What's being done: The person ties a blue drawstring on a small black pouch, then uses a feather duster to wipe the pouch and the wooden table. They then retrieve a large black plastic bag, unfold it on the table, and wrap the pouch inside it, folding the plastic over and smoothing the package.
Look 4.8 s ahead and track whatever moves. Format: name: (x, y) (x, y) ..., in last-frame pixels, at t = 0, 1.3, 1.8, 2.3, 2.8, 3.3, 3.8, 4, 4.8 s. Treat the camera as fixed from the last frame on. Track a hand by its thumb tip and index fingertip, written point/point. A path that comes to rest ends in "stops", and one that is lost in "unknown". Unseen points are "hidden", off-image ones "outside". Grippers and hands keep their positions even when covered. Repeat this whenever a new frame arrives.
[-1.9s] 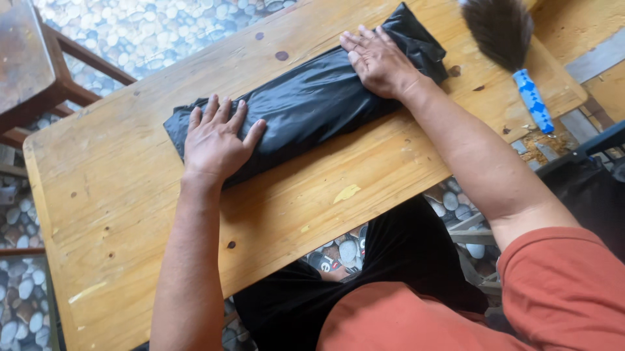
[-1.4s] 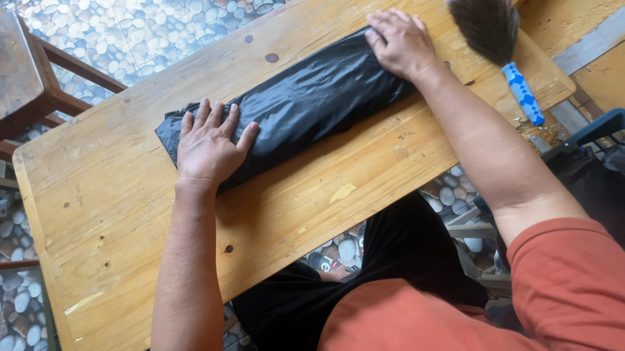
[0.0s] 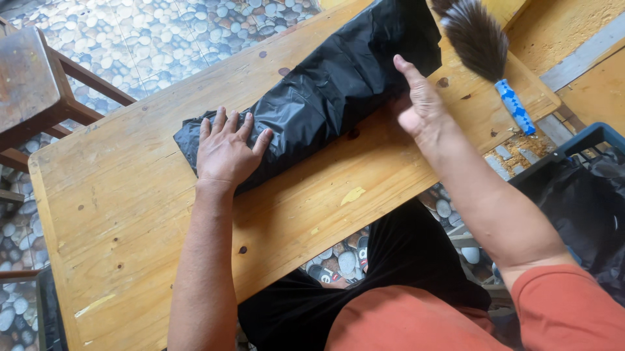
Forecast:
black plastic bag package: (314, 100) (287, 119) (283, 121) (279, 121) (285, 120) (286, 119) (263, 129) stops
left hand: (272, 136)/(253, 120) (271, 138)/(252, 121) (271, 137)/(251, 120) (273, 137)/(251, 118) (271, 137)/(250, 118) (272, 138)/(251, 118) (271, 141)/(285, 119) (273, 140)/(284, 120) (275, 140)/(258, 98)
right hand: (395, 63)/(400, 64) (389, 109)/(351, 79) (333, 91)/(334, 73) (333, 92)/(330, 85) (345, 93)/(373, 35) (346, 90)/(365, 86) (327, 80)/(325, 69) (306, 99)/(306, 87) (298, 126)/(309, 69)

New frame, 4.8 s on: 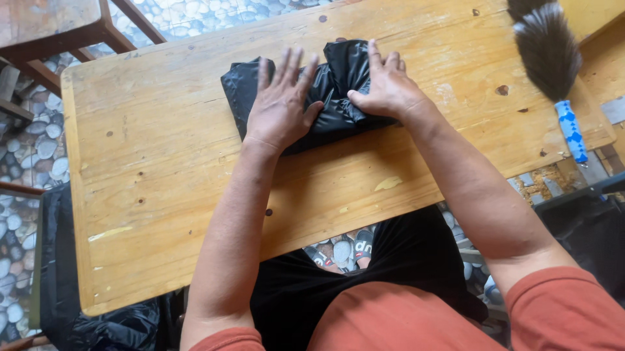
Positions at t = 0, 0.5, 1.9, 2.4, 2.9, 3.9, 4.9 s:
black plastic bag package: (312, 99) (310, 98) (289, 94) (290, 95) (277, 98) (292, 80) (351, 102)
left hand: (324, 109)/(319, 60) (326, 110)/(257, 59) (290, 93)/(226, 85) (261, 64)/(234, 98) (259, 85)/(256, 86) (257, 78)/(250, 82) (327, 85)/(299, 92)
right hand: (349, 100)/(374, 44) (351, 99)/(383, 67) (332, 106)/(305, 75) (306, 107)/(276, 85) (299, 108)/(326, 80) (318, 115)/(319, 92) (367, 90)/(386, 70)

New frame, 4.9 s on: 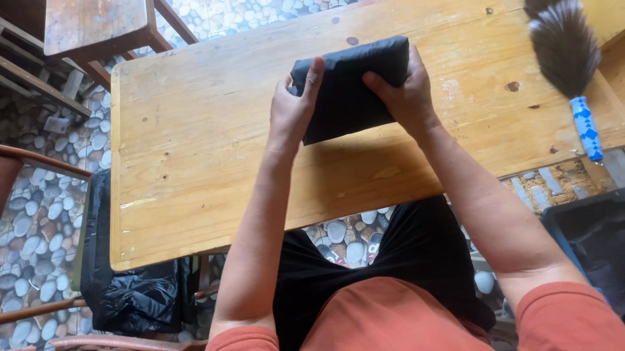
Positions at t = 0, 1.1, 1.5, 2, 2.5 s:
left hand: (319, 69)/(305, 82) (318, 66)/(288, 86) (361, 82)/(341, 54) (347, 84)/(334, 58) (338, 79)/(330, 58)
right hand: (365, 80)/(385, 62) (355, 55)/(372, 79) (355, 55)/(384, 57) (350, 70)/(349, 59) (353, 72)/(351, 52)

